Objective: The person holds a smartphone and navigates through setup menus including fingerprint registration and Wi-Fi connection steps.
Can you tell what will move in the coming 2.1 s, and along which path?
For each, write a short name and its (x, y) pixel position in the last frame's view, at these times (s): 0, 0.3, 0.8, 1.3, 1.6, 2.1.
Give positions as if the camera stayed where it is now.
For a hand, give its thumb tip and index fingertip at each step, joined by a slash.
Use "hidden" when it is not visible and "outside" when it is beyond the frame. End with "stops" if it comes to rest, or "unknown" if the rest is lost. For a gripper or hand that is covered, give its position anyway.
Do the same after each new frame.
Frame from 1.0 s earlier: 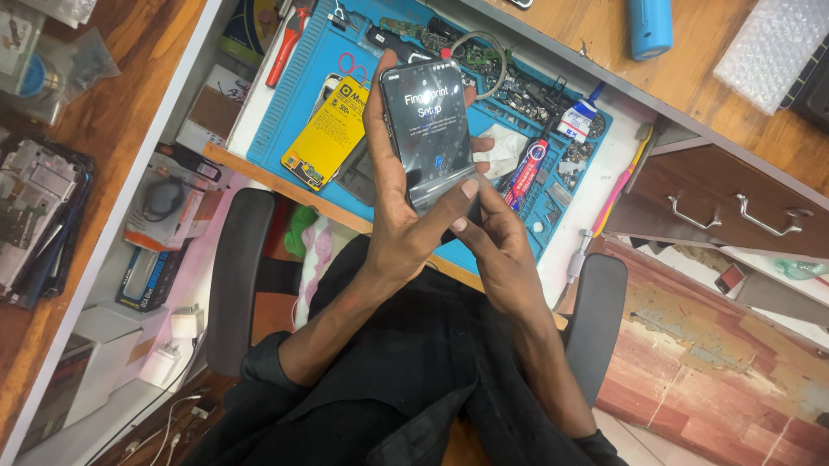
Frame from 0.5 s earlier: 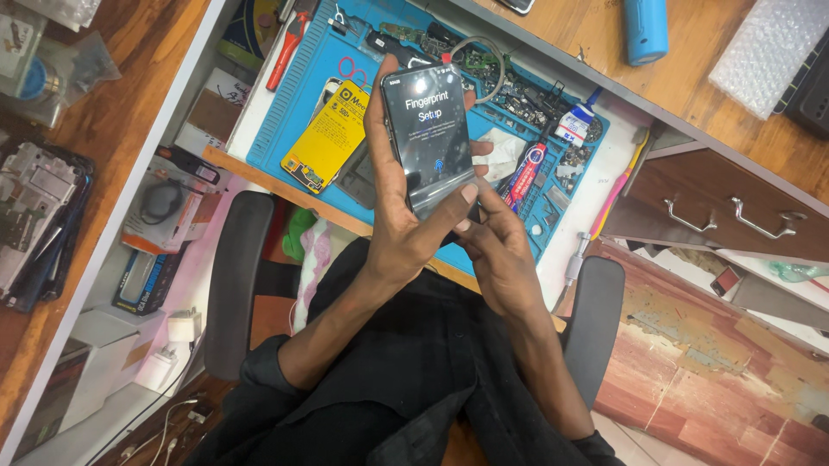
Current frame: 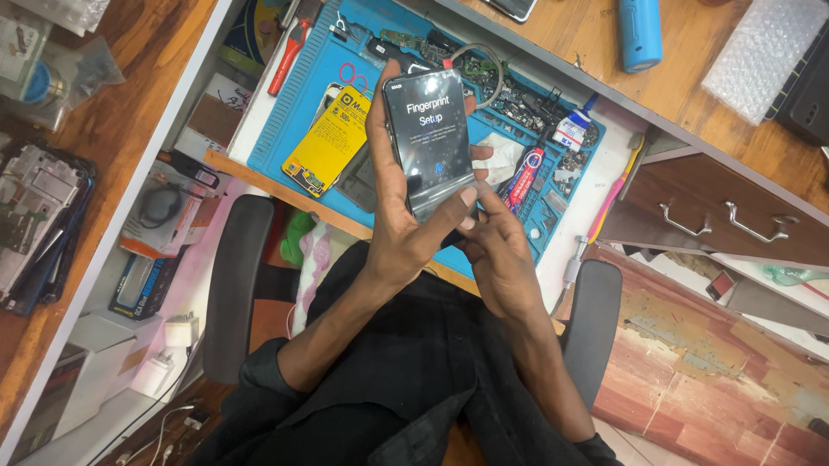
left hand: (471, 193)/(385, 85) (470, 189)/(384, 83) (469, 191)/(385, 83) (461, 185)/(387, 76) (460, 185)/(385, 73) (463, 212)/(397, 77)
right hand: (463, 221)/(456, 168) (454, 222)/(457, 168) (453, 217)/(454, 169) (481, 218)/(460, 173) (465, 235)/(462, 174) (512, 216)/(509, 147)

